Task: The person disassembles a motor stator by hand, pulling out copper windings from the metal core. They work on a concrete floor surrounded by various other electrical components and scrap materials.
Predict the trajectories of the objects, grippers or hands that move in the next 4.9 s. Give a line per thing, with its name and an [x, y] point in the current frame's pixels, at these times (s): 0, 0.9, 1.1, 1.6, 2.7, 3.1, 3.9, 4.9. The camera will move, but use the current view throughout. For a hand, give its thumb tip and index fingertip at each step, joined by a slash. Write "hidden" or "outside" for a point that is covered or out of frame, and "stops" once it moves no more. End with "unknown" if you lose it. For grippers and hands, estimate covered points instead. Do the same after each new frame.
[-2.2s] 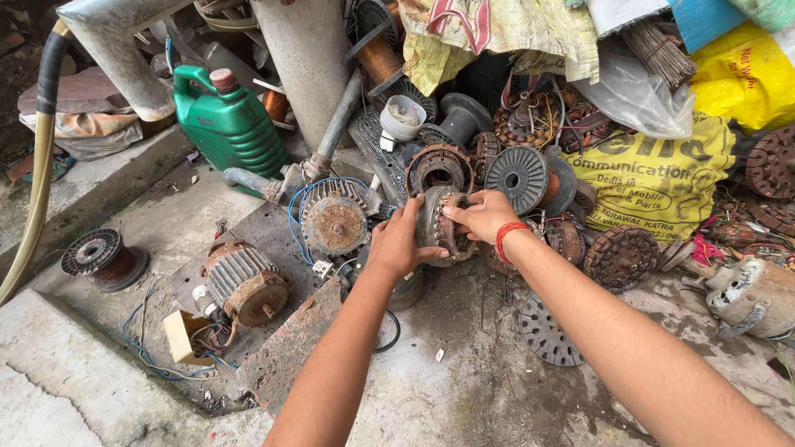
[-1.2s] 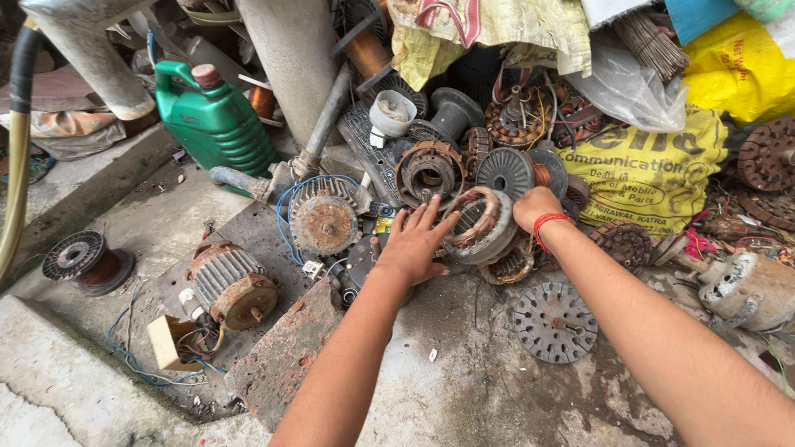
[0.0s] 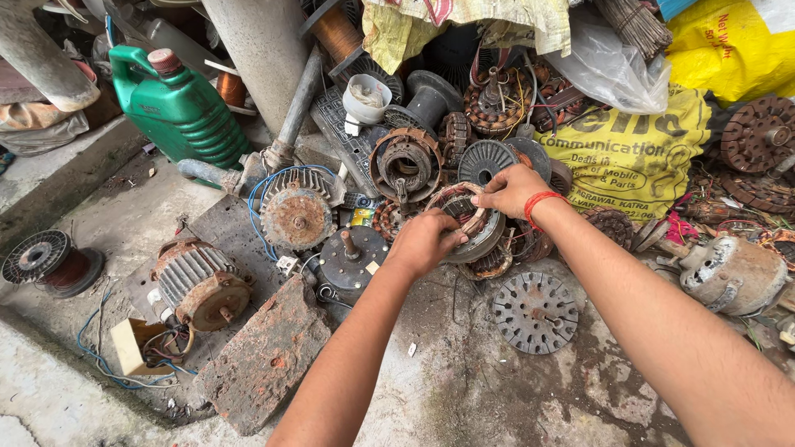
motor stator with copper windings: [467, 223] [464, 224] [464, 224] [468, 218] [483, 237] [485, 247] [446, 273] [435, 330]
left hand: [466, 241]/[458, 230] [453, 242]/[452, 234] [452, 238]/[452, 232] [464, 223]/[460, 218] [453, 233]/[445, 214] [465, 243]/[444, 238] [427, 292]/[400, 242] [423, 375]/[421, 317]
right hand: [475, 203]/[488, 198] [471, 200]/[486, 195] [471, 200]/[486, 194] [479, 187]/[490, 189] [497, 223]/[511, 210] [502, 236]/[515, 209] [470, 283]/[472, 236] [473, 363]/[439, 305]

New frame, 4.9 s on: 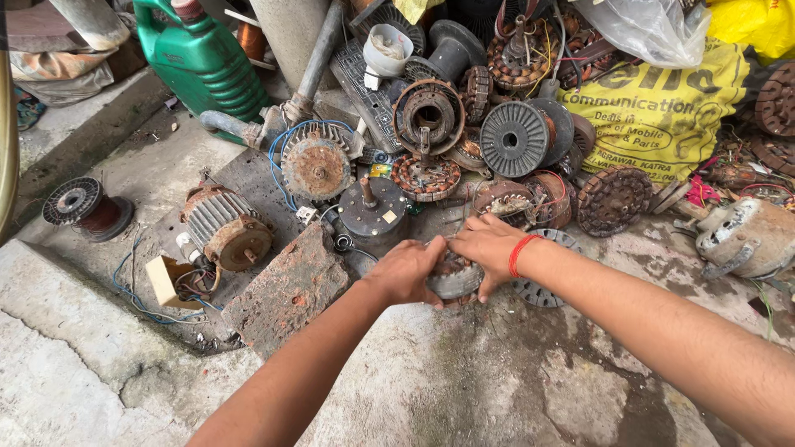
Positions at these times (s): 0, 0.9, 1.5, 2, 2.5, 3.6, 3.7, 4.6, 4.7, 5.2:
motor stator with copper windings: [452, 272] [469, 302] [444, 253] [445, 254] [445, 256] [452, 250] stops
left hand: [438, 311]/[439, 258] [459, 296]/[440, 260] [426, 258]/[427, 239] [425, 277]/[434, 248] [421, 287]/[427, 224] [439, 285]/[420, 282] [437, 286]/[420, 285] [452, 285]/[422, 274] [445, 282]/[422, 268] [434, 281]/[426, 273]
right hand: [487, 304]/[456, 249] [483, 296]/[493, 270] [474, 257]/[481, 233] [469, 262]/[452, 206] [468, 262]/[444, 217] [473, 251]/[443, 216] stops

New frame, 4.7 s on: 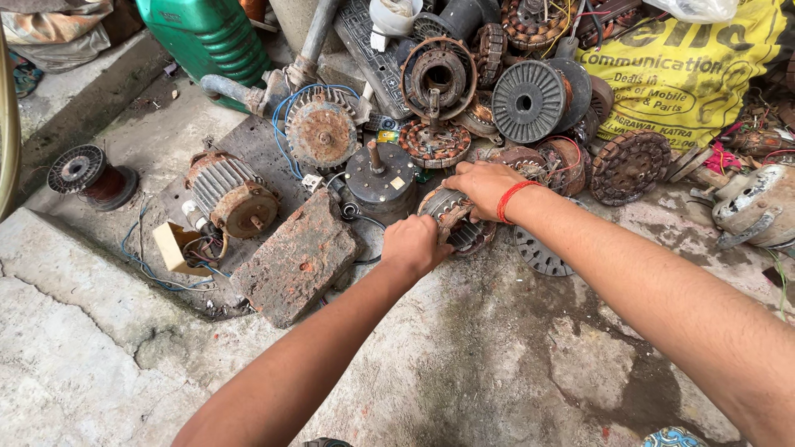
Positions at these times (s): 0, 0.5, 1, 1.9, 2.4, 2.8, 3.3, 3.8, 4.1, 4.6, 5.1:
left hand: [450, 252]/[426, 238] [439, 251]/[431, 243] [437, 256]/[430, 257] [463, 243]/[434, 228] [437, 234]/[429, 231] [429, 222]/[420, 211] [429, 235]/[416, 218] [426, 230]/[424, 227] [430, 230]/[421, 224] [434, 234]/[429, 231] [432, 228]/[423, 232]
right hand: [479, 220]/[446, 185] [478, 219]/[444, 187] [478, 217]/[442, 189] [476, 215]/[443, 187] [469, 221]/[450, 179] [466, 226]/[465, 181] [468, 231]/[463, 183] [468, 233]/[460, 180] [468, 235]/[461, 183] [472, 235]/[456, 183] [475, 232]/[460, 181]

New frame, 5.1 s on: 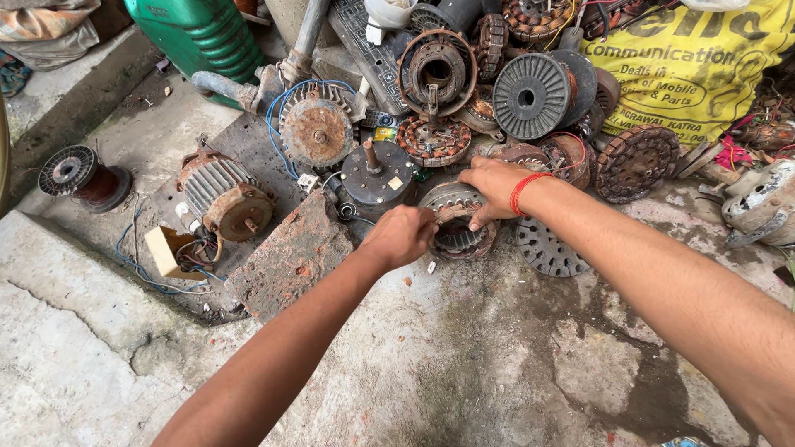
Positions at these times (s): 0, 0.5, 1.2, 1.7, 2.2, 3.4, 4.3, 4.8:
left hand: [432, 229]/[423, 233] [415, 220]/[420, 223] [410, 235]/[403, 223] [439, 223]/[426, 214] [427, 221]/[424, 225] [431, 221]/[426, 212] [452, 238]/[431, 203] [451, 244]/[442, 192]
right hand: [476, 233]/[461, 179] [479, 231]/[462, 181] [484, 228]/[477, 175] [477, 227]/[473, 176] [458, 220]/[447, 173] [465, 224]/[461, 176] [472, 244]/[477, 186] [480, 244]/[473, 178]

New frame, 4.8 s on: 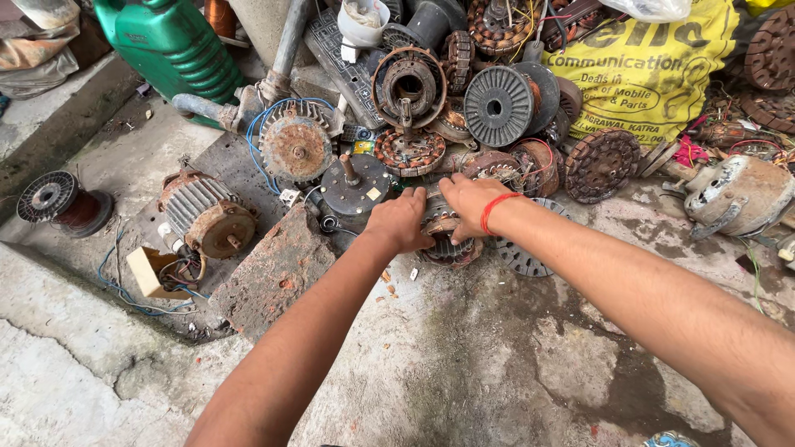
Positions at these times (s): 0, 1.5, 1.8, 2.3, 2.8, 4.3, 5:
motor stator with copper windings: [447, 227] [432, 225] [435, 223] [441, 222] [436, 221] stops
left hand: [430, 247]/[419, 198] [446, 235]/[426, 183] [449, 230]/[428, 184] [462, 227]/[436, 192] [451, 224]/[438, 182] [446, 263]/[428, 181] [437, 263]/[428, 181]
right hand: [457, 245]/[447, 183] [449, 219]/[459, 219] [456, 214]/[463, 218] [469, 208]/[473, 219] [482, 222]/[482, 221] [449, 221]/[451, 228] [456, 223]/[460, 231]

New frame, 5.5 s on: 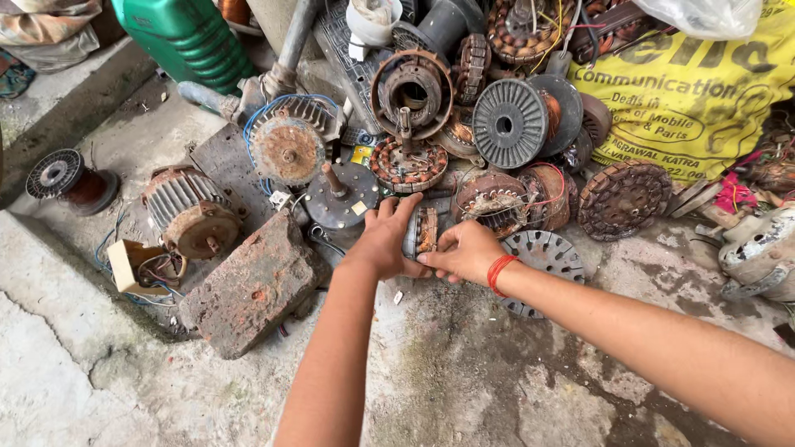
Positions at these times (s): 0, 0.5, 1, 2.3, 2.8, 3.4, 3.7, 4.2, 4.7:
right hand: [421, 259]/[435, 262] [426, 255]/[439, 263] [442, 257]/[448, 266] [436, 258]/[448, 256] [470, 268]/[484, 277] [439, 247]/[435, 238] [432, 256]/[428, 239] [435, 248]/[432, 244] [435, 243]/[426, 233]

